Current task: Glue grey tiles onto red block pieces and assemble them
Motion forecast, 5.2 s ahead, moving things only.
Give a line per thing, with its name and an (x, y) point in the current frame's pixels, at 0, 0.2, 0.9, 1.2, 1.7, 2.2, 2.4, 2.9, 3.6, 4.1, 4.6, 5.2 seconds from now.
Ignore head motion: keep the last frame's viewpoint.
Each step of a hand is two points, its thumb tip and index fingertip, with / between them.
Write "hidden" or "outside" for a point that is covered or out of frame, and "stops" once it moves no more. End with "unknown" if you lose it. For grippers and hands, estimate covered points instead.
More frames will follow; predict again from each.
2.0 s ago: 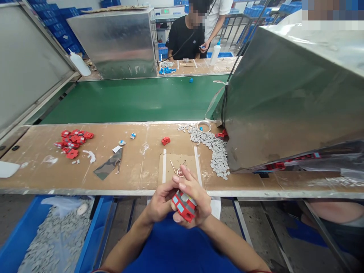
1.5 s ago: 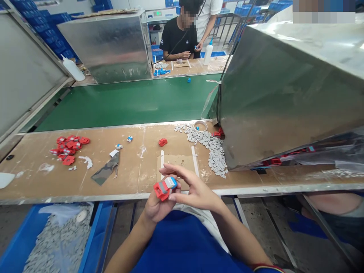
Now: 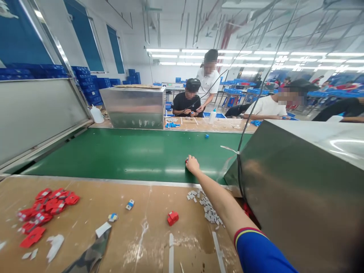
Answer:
assembled red block toy with blue-white top: (187, 162) (191, 163) (251, 245) (251, 245) (251, 245) (251, 245) (251, 245) (251, 245) (251, 245) (251, 245) hidden hidden
red block piece with grey tiles: (172, 218) (172, 218) (172, 218) (172, 218) (177, 233) outside outside outside outside outside outside outside
small blue, yellow and white top piece: (130, 205) (130, 205) (137, 226) (139, 230) (142, 238) stops
right hand: (185, 161)/(188, 157) (189, 165)/(191, 160) outside outside outside outside outside outside outside outside outside outside

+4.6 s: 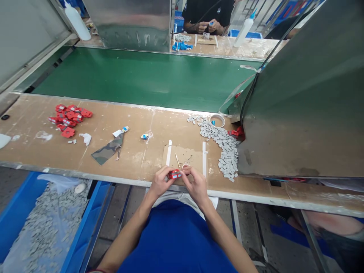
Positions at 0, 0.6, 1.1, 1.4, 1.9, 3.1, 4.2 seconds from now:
red block piece with grey tiles: (175, 174) (169, 171) (165, 172) (166, 171) (166, 172) (182, 171) (181, 171)
thin wooden glue stick: (180, 171) (188, 170) (189, 170) (189, 170) (189, 170) hidden hidden
small grey tile: hidden hidden hidden hidden (209, 139) (192, 170) (187, 171)
left hand: (176, 176)/(177, 173) (171, 174)/(173, 163) (164, 173)/(167, 161) (166, 173)/(169, 163) (166, 174)/(168, 162) (182, 174)/(183, 162) (185, 176)/(183, 162)
right hand: (182, 172)/(182, 176) (191, 171)/(190, 166) (210, 142)/(206, 140) (209, 141)/(206, 141) (210, 141)/(206, 141) (196, 172)/(192, 171) (187, 172)/(188, 171)

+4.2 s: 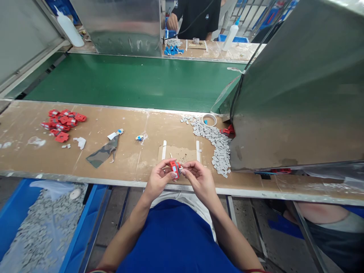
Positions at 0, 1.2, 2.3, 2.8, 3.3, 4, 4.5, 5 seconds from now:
red block piece with grey tiles: (175, 169) (171, 171) (174, 173) (169, 176) (168, 176) (175, 174) (177, 178) (178, 176)
small grey tile: (180, 168) (176, 173) (176, 172) (171, 175) (169, 175) (176, 173) (177, 177) (179, 175)
left hand: (178, 173)/(176, 161) (175, 178)/(171, 163) (178, 182)/(177, 164) (173, 183)/(172, 167) (169, 182)/(170, 168) (168, 180)/(168, 175) (170, 181)/(170, 184) (171, 182)/(172, 180)
right hand: (180, 169)/(181, 168) (179, 170)/(176, 177) (180, 175)/(180, 179) (174, 178)/(174, 180) (173, 177)/(175, 183) (175, 181)/(175, 169) (173, 184)/(176, 173) (175, 183)/(178, 169)

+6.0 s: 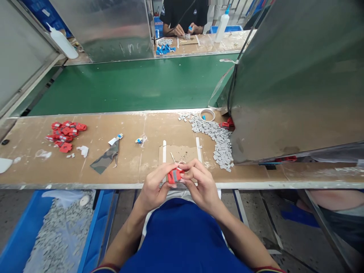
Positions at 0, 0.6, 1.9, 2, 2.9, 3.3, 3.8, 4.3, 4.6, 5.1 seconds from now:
thin wooden glue stick: hidden (185, 166) (181, 170) (179, 170) (178, 170) (178, 172) (179, 172) (179, 173) (178, 172) (185, 165)
left hand: (175, 182)/(179, 165) (177, 182)/(177, 171) (174, 178)/(174, 169) stops
right hand: (182, 176)/(183, 183) (191, 169)/(190, 162) (186, 168)/(188, 171) (183, 169)/(185, 172) (180, 169)/(181, 172) (181, 171)/(179, 174) (183, 172)/(182, 175) (182, 173)/(182, 177) (180, 173)/(178, 176) (190, 165)/(187, 166)

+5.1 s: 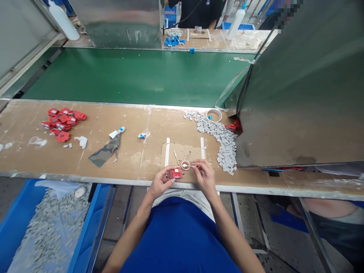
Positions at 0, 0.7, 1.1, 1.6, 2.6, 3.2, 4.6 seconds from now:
red block piece with grey tiles: (175, 174) (151, 180) (140, 179) (162, 167) (170, 171) (175, 179) (182, 194)
small blue, yellow and white top piece: (142, 136) (142, 136) (147, 136) (179, 159) (176, 163) (176, 165) (186, 179)
left hand: (176, 180)/(178, 168) (150, 185)/(153, 173) (139, 185)/(142, 171) (160, 174)/(162, 154) (175, 172)/(172, 159) (175, 184)/(173, 157) (176, 199)/(180, 169)
right hand: (194, 166)/(191, 167) (149, 140)/(144, 135) (146, 141)/(143, 138) (180, 161)/(176, 149) (180, 165)/(174, 162) (180, 184)/(181, 161) (169, 206)/(178, 164)

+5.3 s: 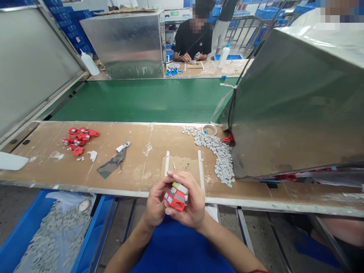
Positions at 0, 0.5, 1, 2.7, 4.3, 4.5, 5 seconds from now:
red block piece with grey tiles: (176, 199) (173, 205) (170, 206) (153, 189) (157, 195) (161, 196) (177, 194)
small blue, yellow and white top piece: (180, 187) (177, 193) (174, 193) (158, 178) (161, 185) (165, 185) (176, 181)
right hand: (162, 212)/(171, 176) (163, 221)/(168, 183) (163, 225)/(166, 186) (144, 188)/(151, 169) (144, 204)/(149, 175) (151, 208)/(153, 176) (193, 187)/(179, 180)

